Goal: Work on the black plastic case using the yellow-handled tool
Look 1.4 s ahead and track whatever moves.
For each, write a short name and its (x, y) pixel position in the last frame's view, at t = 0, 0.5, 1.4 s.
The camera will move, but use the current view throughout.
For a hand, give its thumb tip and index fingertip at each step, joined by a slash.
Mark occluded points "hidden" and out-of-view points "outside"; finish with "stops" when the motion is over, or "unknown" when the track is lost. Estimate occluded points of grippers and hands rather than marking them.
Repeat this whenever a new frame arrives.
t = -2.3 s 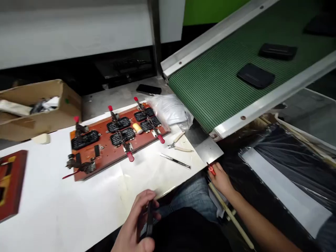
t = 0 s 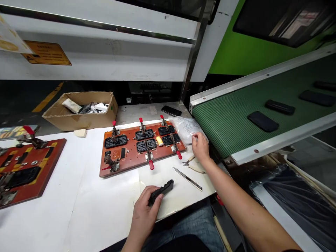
black plastic case: (161, 192) (171, 204) (163, 210)
small clear plastic film: (195, 137) (171, 181) (167, 195)
left hand: (161, 195)/(160, 191) (166, 197)/(165, 198) (159, 203)/(155, 208)
right hand: (193, 137)/(193, 137) (172, 186)/(169, 186) (175, 193)/(170, 193)

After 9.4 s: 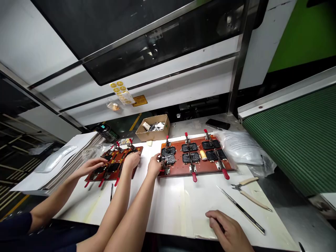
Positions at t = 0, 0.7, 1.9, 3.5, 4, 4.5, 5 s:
black plastic case: (191, 158) (191, 158) (191, 158) (185, 211) (185, 212) (185, 214) (172, 221)
cream-handled cutting pliers: (247, 190) (247, 190) (247, 190) (247, 190) hidden hidden (184, 233)
red-handled toggle clamp: (193, 172) (193, 172) (190, 168) (192, 164) stops
left hand: (153, 152)/(152, 153) (160, 166)/(162, 178) (162, 180)/(160, 190) (186, 216)/(181, 190) unknown
right hand: (212, 221)/(207, 219) (213, 217)/(206, 217) (194, 180)/(193, 181) (196, 213)/(191, 204) unknown

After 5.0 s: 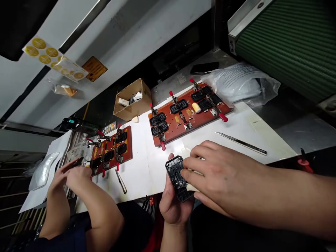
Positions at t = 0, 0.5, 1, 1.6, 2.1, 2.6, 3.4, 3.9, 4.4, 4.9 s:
black plastic case: (179, 178) (183, 178) (185, 172) (162, 145) (67, 95) (189, 161) (195, 165) (197, 166) (201, 171) (200, 170)
cream-handled cutting pliers: (191, 186) (199, 172) (238, 136) (253, 123) stops
slim metal utility knife: (243, 143) (243, 143) (235, 143) (226, 143) (230, 142) (219, 152) (196, 173) (201, 172) (204, 156) (203, 174)
left hand: (171, 180)/(172, 158) (173, 180)/(176, 157) (185, 179)/(180, 156) (173, 152)/(146, 134) (93, 82)/(58, 83) (196, 169)/(185, 151) (200, 174)/(192, 156) (204, 175)/(195, 156) (208, 179)/(200, 159) (207, 180)/(198, 159)
right hand: (194, 190)/(189, 182) (196, 185)/(205, 187) (239, 141)/(231, 129) (237, 145)/(226, 142) (231, 144)/(226, 142) unknown

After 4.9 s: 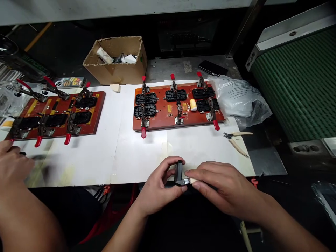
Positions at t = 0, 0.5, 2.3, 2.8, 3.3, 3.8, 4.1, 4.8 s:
black plastic case: (178, 173) (188, 183) (189, 172) (176, 166) (179, 167) (189, 176) (171, 154) (173, 155)
yellow-handled tool: (193, 105) (193, 105) (193, 105) (193, 105) (193, 105) (193, 105) (193, 105) (181, 151)
slim metal utility knife: (186, 181) (194, 166) (202, 165) (187, 176) (192, 169) (195, 155) (208, 141) (205, 142)
left hand: (187, 188)/(183, 162) (194, 199)/(192, 170) (187, 188)/(190, 158) (173, 178)/(183, 155) (175, 179)/(186, 157) (186, 189)/(195, 165) (177, 161)/(163, 141) (179, 167)/(171, 144)
right hand: (197, 185)/(185, 177) (189, 176)/(193, 165) (197, 174)/(192, 162) (196, 181)/(184, 171) (200, 171)/(189, 163) (204, 160)/(194, 149) (212, 137)/(206, 128) (180, 156)/(177, 150)

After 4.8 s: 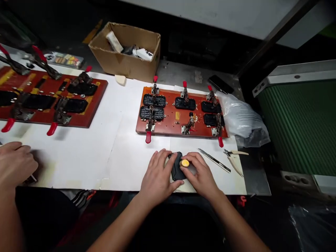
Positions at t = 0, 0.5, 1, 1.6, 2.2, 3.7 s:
yellow-handled tool: (185, 163) (184, 158) (185, 153) (185, 151) (189, 173) (193, 175)
right hand: (185, 170)/(183, 163) (181, 160)/(183, 156) (180, 157)/(185, 157) (180, 157)/(185, 157) (185, 172)/(185, 168) (188, 173)/(189, 170)

